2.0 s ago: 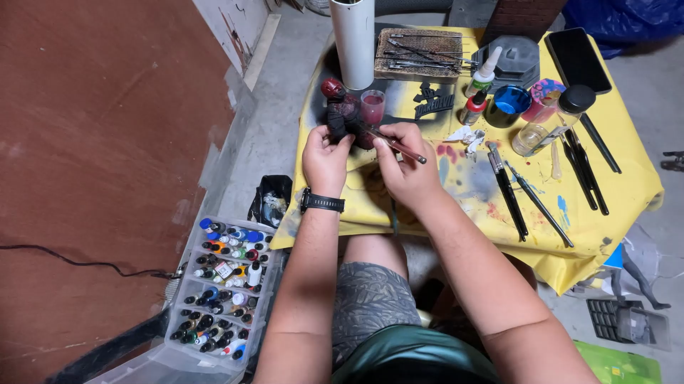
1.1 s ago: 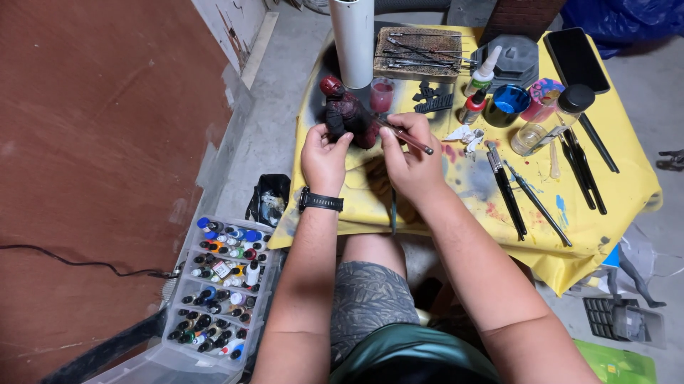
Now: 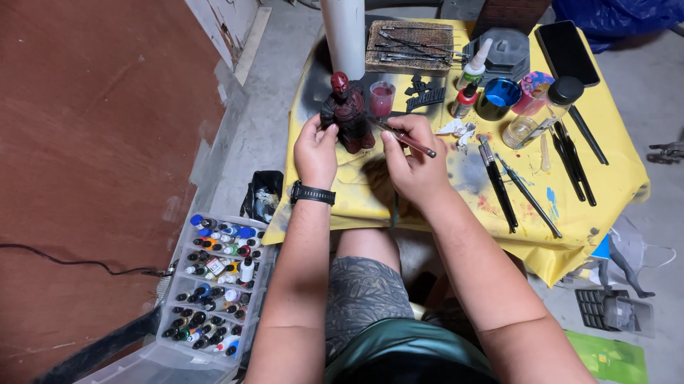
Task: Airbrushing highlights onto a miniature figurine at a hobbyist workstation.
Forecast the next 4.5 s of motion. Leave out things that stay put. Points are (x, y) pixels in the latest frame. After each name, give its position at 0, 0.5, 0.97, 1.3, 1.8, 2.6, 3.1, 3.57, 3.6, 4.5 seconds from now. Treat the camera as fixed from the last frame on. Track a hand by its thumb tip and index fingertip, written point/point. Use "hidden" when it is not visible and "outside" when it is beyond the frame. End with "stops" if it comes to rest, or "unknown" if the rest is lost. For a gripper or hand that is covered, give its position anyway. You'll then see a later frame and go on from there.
red airbrush with paint cup: (399, 134) (399, 133) (403, 134) (408, 127) (397, 130) (394, 127) (407, 129) (390, 131) (393, 130) (387, 126)
right hand: (389, 131)/(392, 121) (389, 129)/(394, 121) (393, 128)/(397, 113) (399, 120)/(401, 105) (386, 125)/(391, 116) (382, 123)/(388, 115) (396, 123)/(399, 109) (380, 127)/(386, 118) (382, 125)/(388, 117) (376, 123)/(383, 114)

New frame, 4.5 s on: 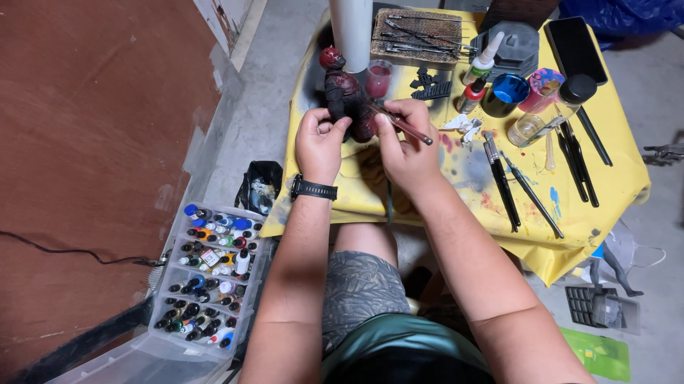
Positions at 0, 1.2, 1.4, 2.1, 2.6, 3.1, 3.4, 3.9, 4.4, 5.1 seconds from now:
red airbrush with paint cup: (394, 118) (389, 128) (395, 125) (392, 130) (405, 126) (416, 129) (411, 129) stops
right hand: (383, 114)/(391, 105) (379, 125)/(385, 115) (384, 120)/(391, 111) (381, 125)/(388, 117) (395, 119)/(400, 102) (406, 120)/(408, 107) (398, 124)/(403, 114) stops

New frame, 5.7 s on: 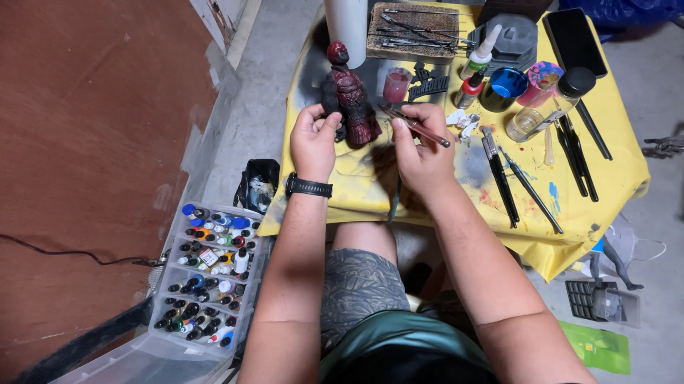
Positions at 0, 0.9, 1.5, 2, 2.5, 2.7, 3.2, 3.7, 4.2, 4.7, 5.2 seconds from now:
red airbrush with paint cup: (411, 124) (407, 137) (423, 134) (412, 136) (408, 137) (417, 129) (409, 128) (424, 133) (414, 137) (418, 137) (414, 142)
left hand: (337, 114)/(329, 107) (336, 113)/(329, 105) (333, 112)/(329, 98) (333, 114)/(330, 100) (334, 114)/(331, 100) (333, 114)/(331, 100) (333, 114)/(331, 100) (329, 113)/(324, 92) stops
right hand: (401, 118)/(406, 109) (397, 132)/(404, 124) (412, 127)/(417, 109) (404, 132)/(409, 121) (399, 131)/(405, 122) (409, 123)/(415, 114) (400, 123)/(407, 114) (413, 126)/(417, 112) (406, 133)/(413, 121) (410, 133)/(414, 123) (405, 140)/(410, 130)

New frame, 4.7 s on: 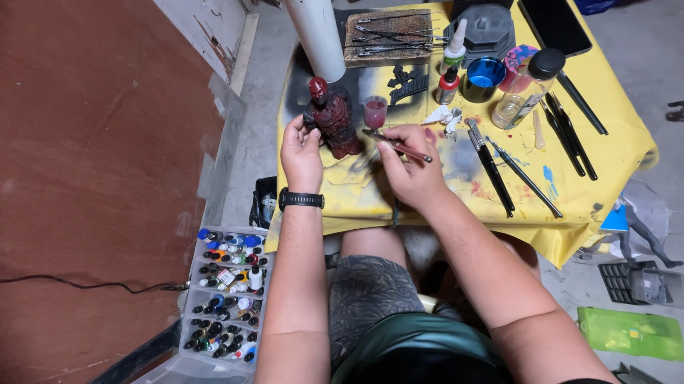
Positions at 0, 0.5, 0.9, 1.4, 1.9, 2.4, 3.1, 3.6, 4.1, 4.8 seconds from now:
red airbrush with paint cup: (393, 144) (392, 149) (395, 144) (394, 146) (388, 151) (388, 149) (382, 153) (389, 152) (376, 161) (380, 159)
right hand: (385, 141)/(388, 131) (382, 148)/(386, 138) (386, 141)/(389, 131) (384, 145)/(388, 135) (380, 149)/(382, 139) (380, 149)/(384, 139) (373, 154)/(377, 144) (379, 151)/(384, 142) (366, 162)/(370, 152) (373, 157)/(377, 148)

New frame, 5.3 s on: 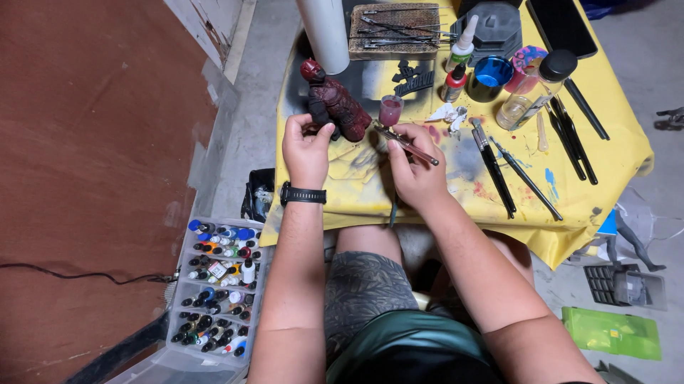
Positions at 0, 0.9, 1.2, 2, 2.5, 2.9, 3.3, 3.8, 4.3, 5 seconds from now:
red and black figurine: (333, 100) (331, 100) (335, 101) (338, 101) (337, 101) (335, 101) (335, 101) (340, 117) (329, 99) (328, 102)
red airbrush with paint cup: (404, 144) (380, 154) (405, 141) (395, 144) (387, 144) (384, 147) (382, 148) (387, 161) (384, 136) (380, 143)
left hand: (330, 126)/(315, 117) (332, 126)/(317, 120) (331, 127)/(317, 118) (329, 126)/(316, 113) (329, 126)/(317, 113) (330, 126)/(317, 114) (331, 127)/(317, 114) (338, 140)/(326, 131) (329, 120)/(314, 112) (331, 123)/(314, 119)
right hand: (395, 138)/(397, 125) (371, 153)/(377, 143) (395, 135)/(401, 125) (386, 141)/(388, 128) (378, 142)/(384, 134) (375, 145)/(381, 136) (372, 146)/(378, 137) (380, 161)/(382, 148) (373, 134)/(375, 119) (372, 142)/(377, 132)

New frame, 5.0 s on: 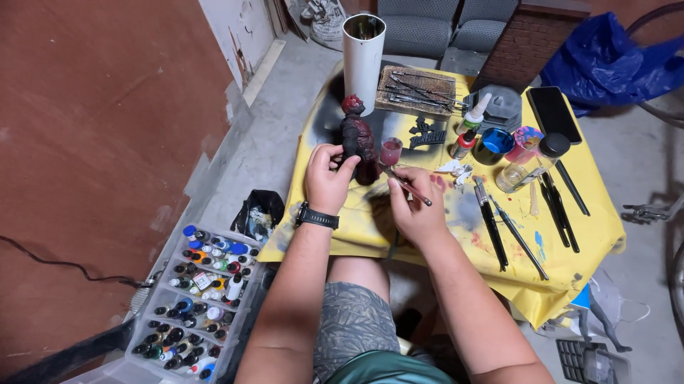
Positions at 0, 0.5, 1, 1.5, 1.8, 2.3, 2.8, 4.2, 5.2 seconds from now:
red airbrush with paint cup: (401, 181) (401, 180) (397, 185) (393, 184) (399, 180) (397, 179) (400, 174) (411, 169) (412, 190)
right hand: (394, 179)/(400, 172) (394, 177)/(401, 170) (389, 180)/(396, 174) (386, 181)/(392, 175) (389, 177)/(396, 169) (387, 175)/(394, 167) (391, 167)/(397, 160) (403, 162)/(407, 155) (403, 181)/(407, 168)

